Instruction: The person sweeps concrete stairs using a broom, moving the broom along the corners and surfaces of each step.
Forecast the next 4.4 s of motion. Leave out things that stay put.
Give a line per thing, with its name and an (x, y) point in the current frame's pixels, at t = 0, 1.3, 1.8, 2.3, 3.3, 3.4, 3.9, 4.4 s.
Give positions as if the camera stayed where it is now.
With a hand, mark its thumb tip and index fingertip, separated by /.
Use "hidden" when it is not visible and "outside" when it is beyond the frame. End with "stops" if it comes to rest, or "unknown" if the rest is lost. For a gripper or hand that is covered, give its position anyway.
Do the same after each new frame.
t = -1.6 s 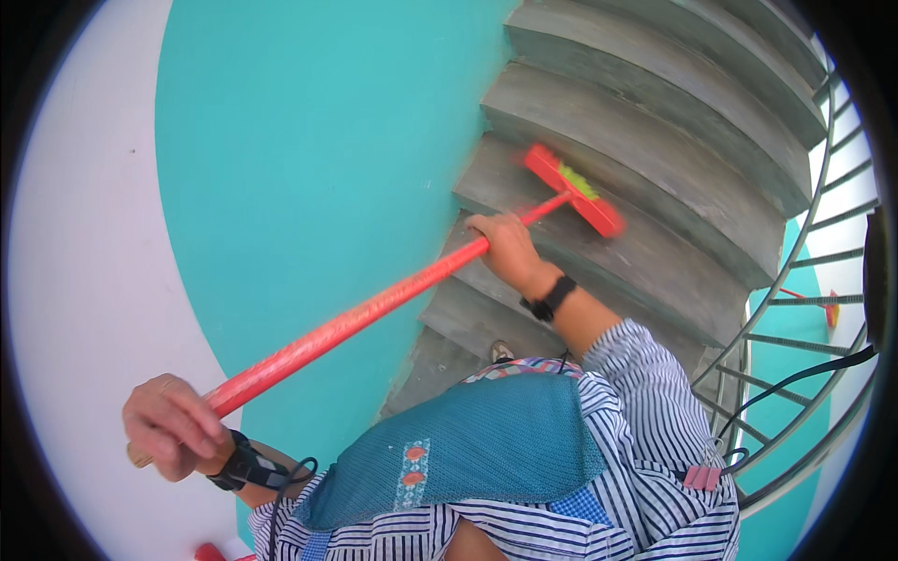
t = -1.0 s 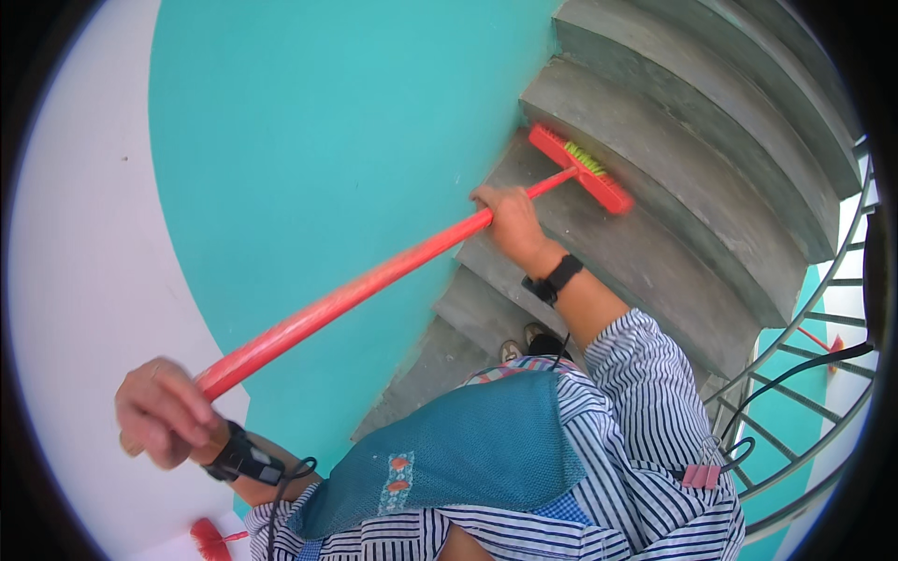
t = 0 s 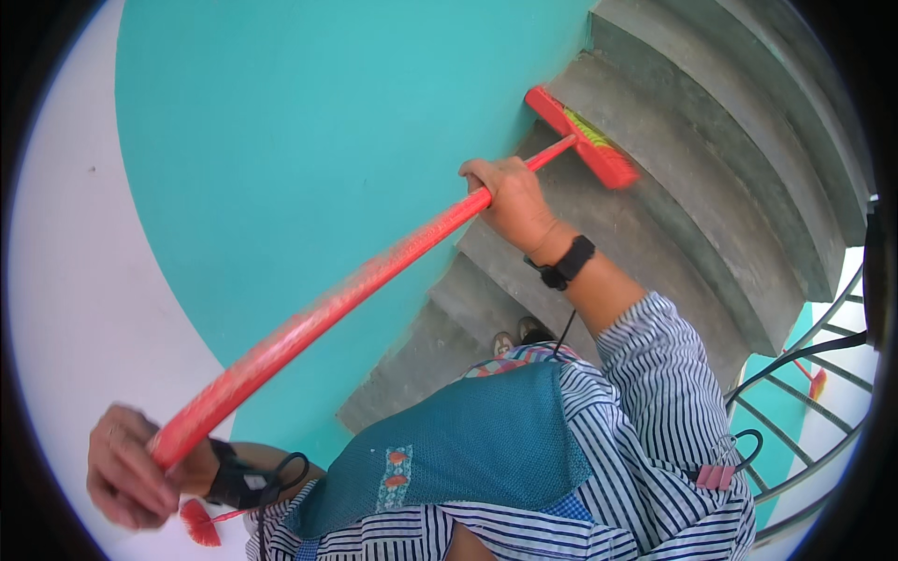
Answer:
red broom with red and green bristles: (432, 233) (431, 246) (415, 248) (415, 269) (431, 275) (403, 300) (533, 357) (435, 336)
left hand: (165, 509)/(147, 515) (175, 439)/(182, 451) (209, 347)/(226, 348) (229, 364)/(243, 363) (212, 396)/(225, 403) (153, 442)/(177, 466) (366, 424)/(375, 440) (203, 484)/(232, 498)
right hand: (479, 191)/(470, 179) (482, 203)/(476, 199) (499, 217)/(507, 88) (588, 293)/(775, 57) (461, 254)/(458, 245) (432, 280)/(427, 270) (586, 318)/(589, 312) (479, 298)/(477, 291)

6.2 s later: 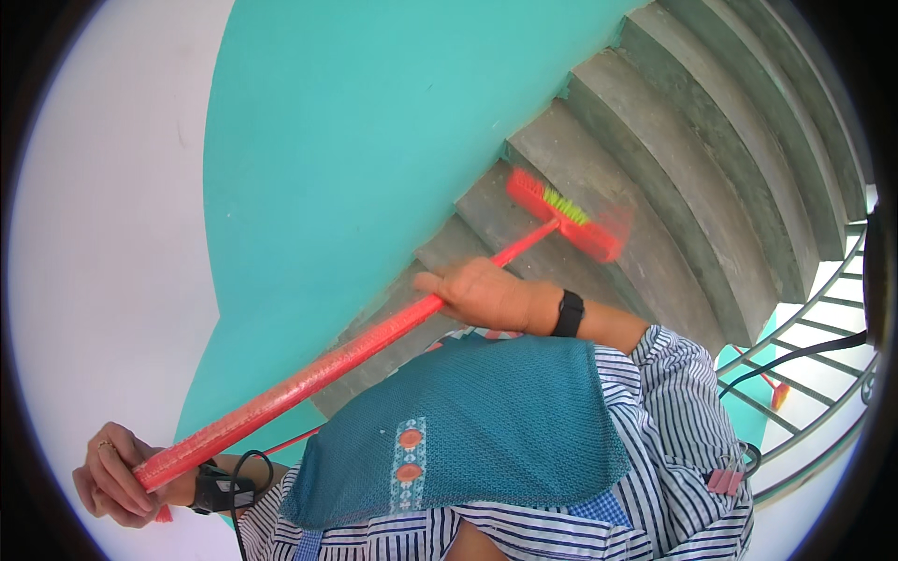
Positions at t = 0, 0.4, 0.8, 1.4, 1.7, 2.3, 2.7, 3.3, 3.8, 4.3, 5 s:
red broom with red and green bristles: (390, 331) (428, 231) (398, 260) (475, 309) (637, 428) (666, 406) (676, 398) (641, 325) (617, 310) (623, 313) (588, 346)
left hand: (110, 495)/(111, 491) (197, 366)/(206, 377) (103, 443)/(112, 465) unknown
right hand: (444, 301)/(426, 279) (461, 220)/(458, 213) (431, 234)/(430, 234) (508, 314)/(516, 308) (605, 394)/(609, 388) (642, 385)/(640, 388) (644, 383)/(645, 386) (616, 342)/(620, 338) (639, 344)/(638, 337) (632, 361)/(631, 353) (587, 288)/(586, 282)

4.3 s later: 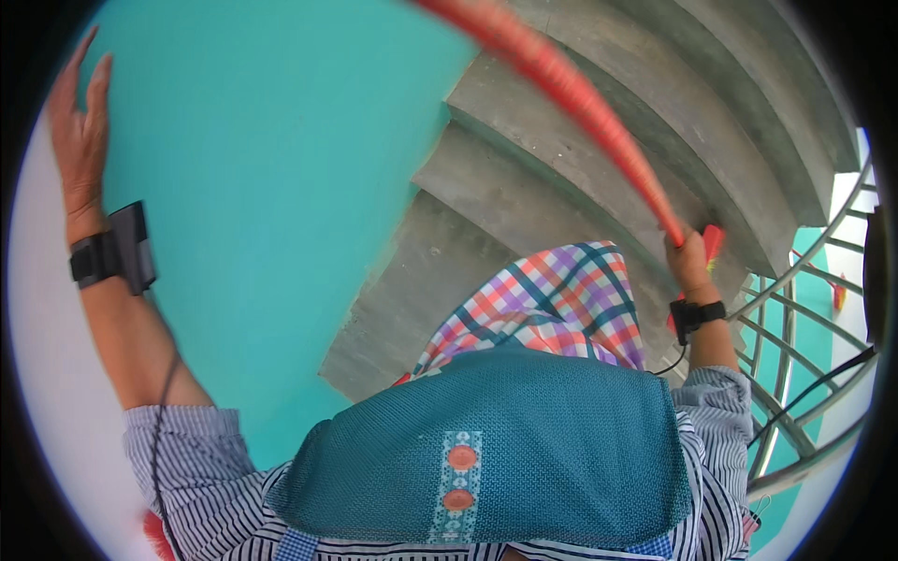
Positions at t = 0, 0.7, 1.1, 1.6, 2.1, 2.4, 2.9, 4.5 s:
red broom with red and green bristles: (638, 171) (523, 201) (417, 177) (373, 148) (385, 153) (420, 192) (447, 217) (409, 282)
right hand: (671, 235)/(666, 224) (571, 147)/(566, 140) (477, 117)/(479, 115) (459, 106)/(460, 103) (504, 78)/(508, 73) (493, 116)/(491, 109) (511, 146)/(513, 143) (443, 227)/(439, 222)

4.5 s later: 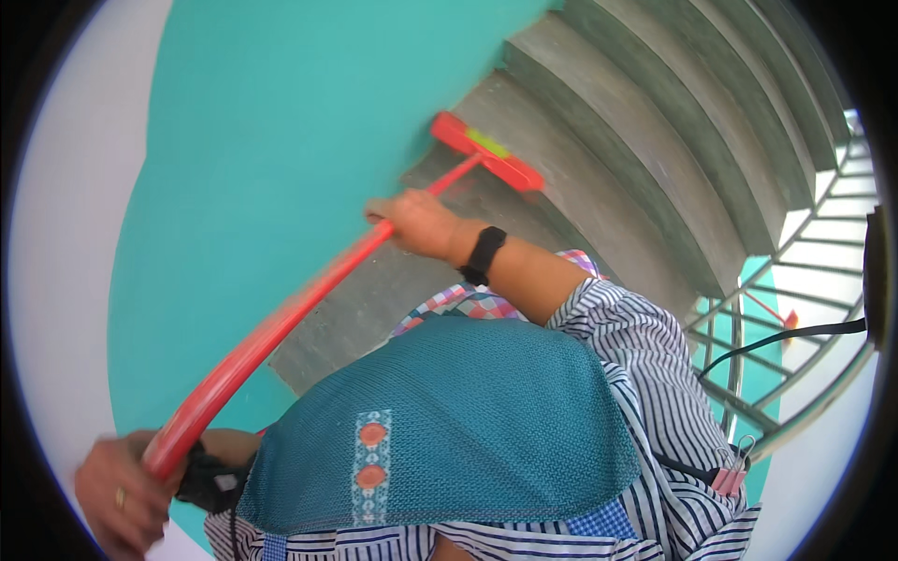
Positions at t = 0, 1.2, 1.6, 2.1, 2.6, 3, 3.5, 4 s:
red broom with red and green bristles: (354, 257) (383, 313) (485, 327) (382, 358) (606, 385) (615, 387) (642, 363) (626, 405)
left hand: (143, 553)/(156, 555) (139, 546)/(149, 548) (270, 468)/(287, 468) (134, 521)/(134, 514) (636, 422)/(613, 437) outside (739, 393)/(711, 413) (686, 442)/(665, 447)
right hand: (382, 225)/(378, 220) (429, 256)/(429, 245) (520, 288)/(516, 283) (406, 309)/(406, 296) (588, 364)/(591, 355) (560, 340)/(558, 331) (601, 334)/(601, 330) (596, 383)/(598, 376)

